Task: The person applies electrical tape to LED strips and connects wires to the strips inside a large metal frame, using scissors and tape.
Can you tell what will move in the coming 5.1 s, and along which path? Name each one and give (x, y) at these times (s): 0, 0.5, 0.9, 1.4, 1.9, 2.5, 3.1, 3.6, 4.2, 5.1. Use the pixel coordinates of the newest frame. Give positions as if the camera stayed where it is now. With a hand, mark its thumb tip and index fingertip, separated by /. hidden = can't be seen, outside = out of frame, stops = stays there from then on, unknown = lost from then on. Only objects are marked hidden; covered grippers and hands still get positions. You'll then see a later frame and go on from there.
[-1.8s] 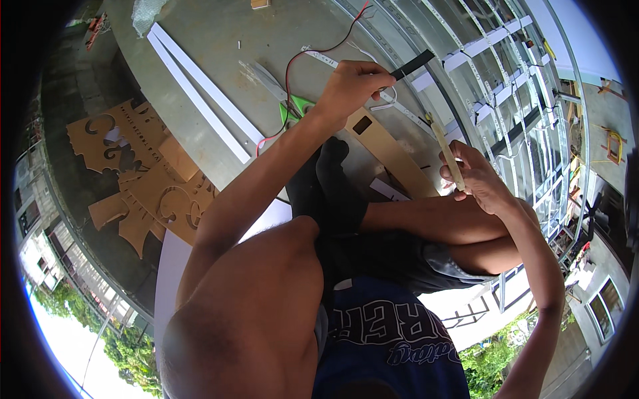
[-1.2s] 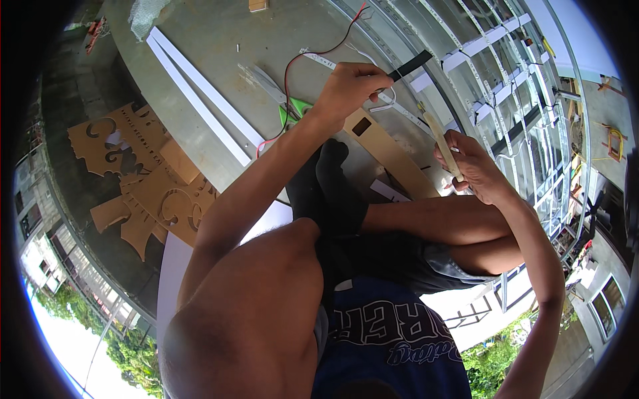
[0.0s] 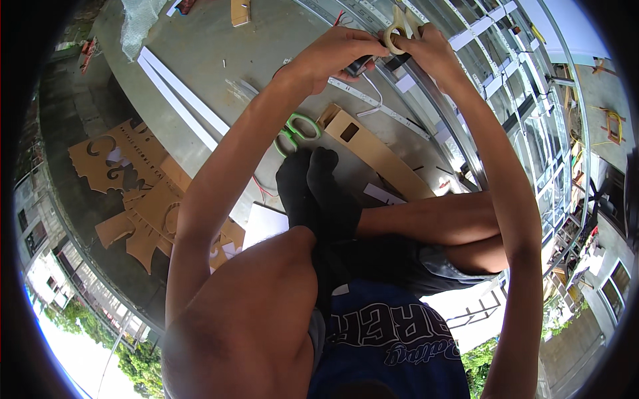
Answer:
cream-handled scissors: (401, 22) (403, 17) (425, 149) (410, 110) (407, 113) (388, 151) (379, 147) stops
black electrical tape roll: (356, 66) (332, 91) (327, 85) (329, 86) (327, 87) (315, 92) (305, 97) stops
cut piece of black tape: hidden hidden hidden hidden (386, 44) (386, 44) (386, 44) (390, 46) (405, 45) (306, 19)
left hand: (388, 51)/(384, 58) (347, 77)/(345, 74) (346, 72)/(348, 71) (347, 73)/(351, 74) (340, 78)/(343, 78) (322, 93)/(325, 62) (295, 83)/(306, 80) (381, 47)/(382, 52) (395, 39)/(395, 48) (301, 9)/(302, 14)
right hand: (390, 39)/(414, 44) (390, 39)/(424, 40) (420, 180)/(442, 165) (403, 137)/(429, 138) (411, 139)/(426, 138) (397, 166)/(404, 151) (399, 161)/(399, 146) (432, 25)/(430, 24) (403, 62)/(408, 39) (383, 24)/(377, 26)

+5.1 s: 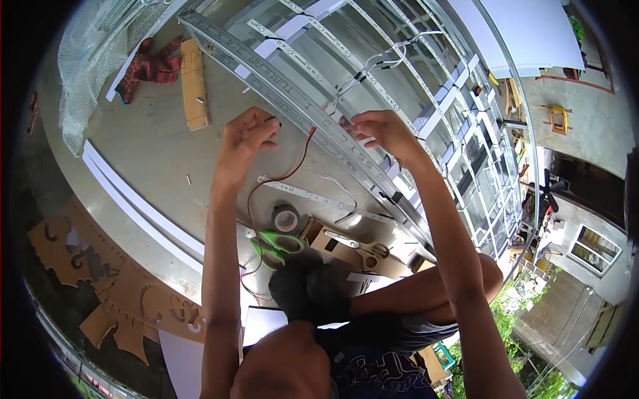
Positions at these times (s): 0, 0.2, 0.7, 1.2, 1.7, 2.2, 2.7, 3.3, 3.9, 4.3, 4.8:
cut piece of black tape: (277, 123) (304, 109) (319, 117) (316, 128) (325, 131) (329, 116) (332, 112) (313, 112) (309, 109) stops
red and black wire: (257, 188) (260, 184) (258, 186) (258, 185) (257, 188) (290, 176) (257, 186) (254, 190) (284, 175) (281, 178) (277, 180)
left hand: (278, 123)/(277, 127) (311, 113)/(311, 108) (324, 116)/(324, 115) (318, 132)/(317, 128) (327, 137)/(324, 127) (326, 133)/(317, 106) (337, 127)/(332, 111) (322, 119)/(320, 111) (324, 114)/(317, 110) stops
right hand: (360, 125)/(351, 124) (348, 122)/(338, 120) (340, 120)/(324, 121) (341, 132)/(331, 133) (346, 129)/(338, 132) (350, 120)/(346, 124) (355, 109)/(346, 111) (358, 112)/(362, 109) (339, 118)/(325, 115) (335, 114)/(325, 117) (334, 114)/(324, 119)

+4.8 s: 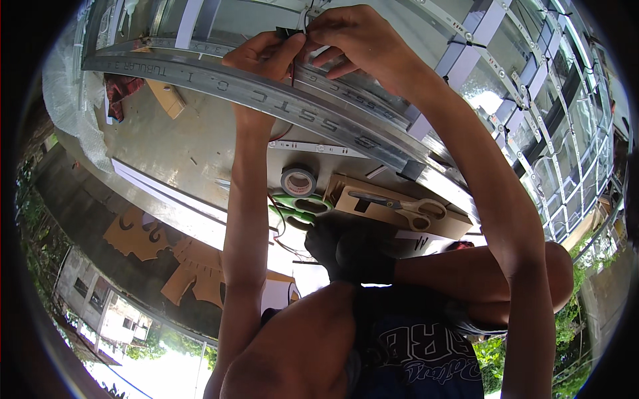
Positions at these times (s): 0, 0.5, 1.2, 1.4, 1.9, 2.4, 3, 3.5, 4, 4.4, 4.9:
red and black wire: (283, 135) (279, 137) (278, 138) (278, 138) (281, 136) (304, 88) (308, 76) (287, 133) (284, 136) (281, 137) (252, 154)
right hand: (314, 35)/(307, 46) (321, 36)/(311, 44) (324, 31)/(321, 48) (324, 30)/(320, 45) (328, 24)/(330, 44) (328, 23)/(327, 45) (327, 26)/(327, 45) (317, 28)/(312, 37) (314, 30)/(312, 36) stops

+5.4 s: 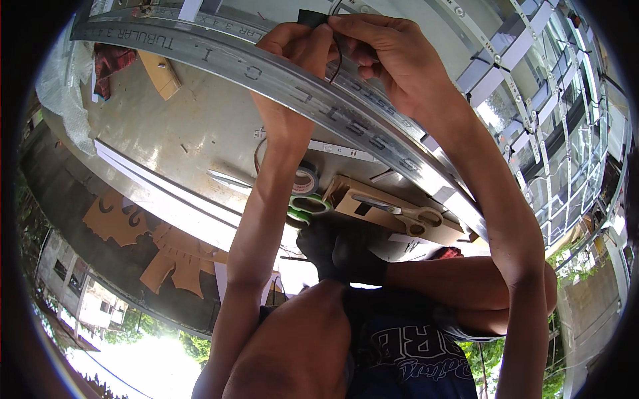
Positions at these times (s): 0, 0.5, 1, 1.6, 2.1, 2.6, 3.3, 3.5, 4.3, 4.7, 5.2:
cut piece of black tape: (313, 18) (322, 19) (324, 20) (335, 23) (344, 26) (351, 24) (355, 20) (356, 17) (336, 22) (342, 25) (336, 21)
red and black wire: (259, 149) (261, 145) (305, 125) (257, 146) (256, 145) (254, 150) (255, 146) (255, 146) (256, 146) (263, 143) (304, 131)
left hand: (326, 30)/(324, 34) (342, 38)/(331, 29) (316, 16)/(318, 20) (336, 24)/(338, 30) (348, 39)/(343, 24) (347, 27)/(347, 21) (344, 29)/(344, 20) (341, 28)/(342, 17) (341, 49)/(338, 36) (339, 47)/(331, 34) (327, 24)/(326, 22)
right hand: (340, 22)/(337, 38) (345, 20)/(335, 32) (344, 26)/(343, 39) (349, 18)/(345, 22) (355, 24)/(349, 19) (363, 24)/(373, 6) (361, 18)/(380, 6) (363, 15)/(380, 10) (348, 25)/(345, 39) (360, 22)/(352, 33) (344, 25)/(344, 33)

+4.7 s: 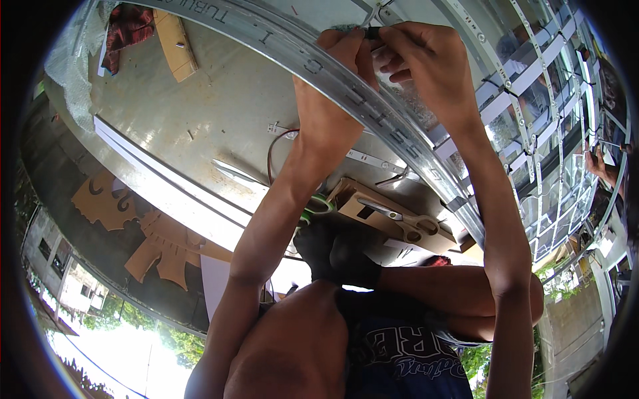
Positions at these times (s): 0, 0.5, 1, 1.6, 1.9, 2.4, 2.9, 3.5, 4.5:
red and black wire: (279, 138) (323, 131) (321, 131) (328, 127) (319, 129) (318, 127) (318, 127) (313, 127) (367, 64)
left hand: (366, 54)/(361, 40) (361, 30)/(358, 28) (354, 33)/(353, 30) (359, 33)/(359, 34) (352, 31)/(351, 31) (350, 30)/(356, 33) (350, 28)/(357, 31) (350, 24)/(358, 23) (400, 74)/(386, 45)
right hand: (391, 33)/(379, 42) (376, 34)/(372, 41) (384, 33)/(371, 40) (385, 33)/(373, 39) (381, 30)/(368, 40) (386, 32)/(370, 37) (384, 29)/(369, 33) (387, 38)/(379, 37) (375, 45)/(375, 38)

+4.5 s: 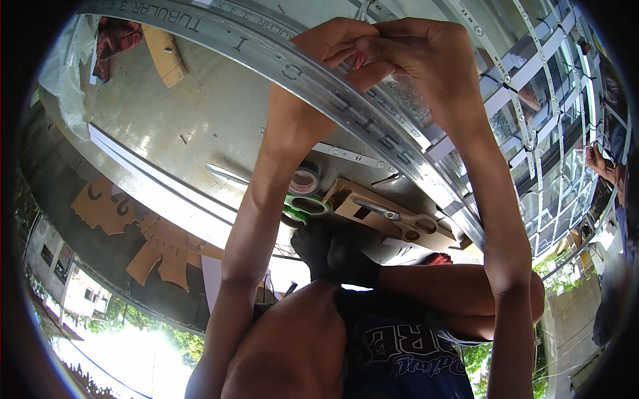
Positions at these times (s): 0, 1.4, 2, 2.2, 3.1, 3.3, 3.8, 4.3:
red and black wire: (358, 62) (279, 144) (280, 143) (279, 143) (276, 146) (275, 147) (332, 132) (328, 130)
left hand: (393, 71)/(377, 42) (375, 54)/(372, 45) (376, 55)/(374, 48) (376, 55)/(371, 47) (370, 55)/(364, 46) (365, 43)/(358, 34) (361, 44)/(355, 34) (365, 31)/(359, 20)
right hand: (366, 41)/(366, 34) (390, 30)/(371, 42) (387, 32)/(366, 40) (381, 34)/(368, 49) (380, 27)/(369, 30) (380, 25)/(369, 31) (381, 27)/(371, 33) (379, 27)/(367, 42)

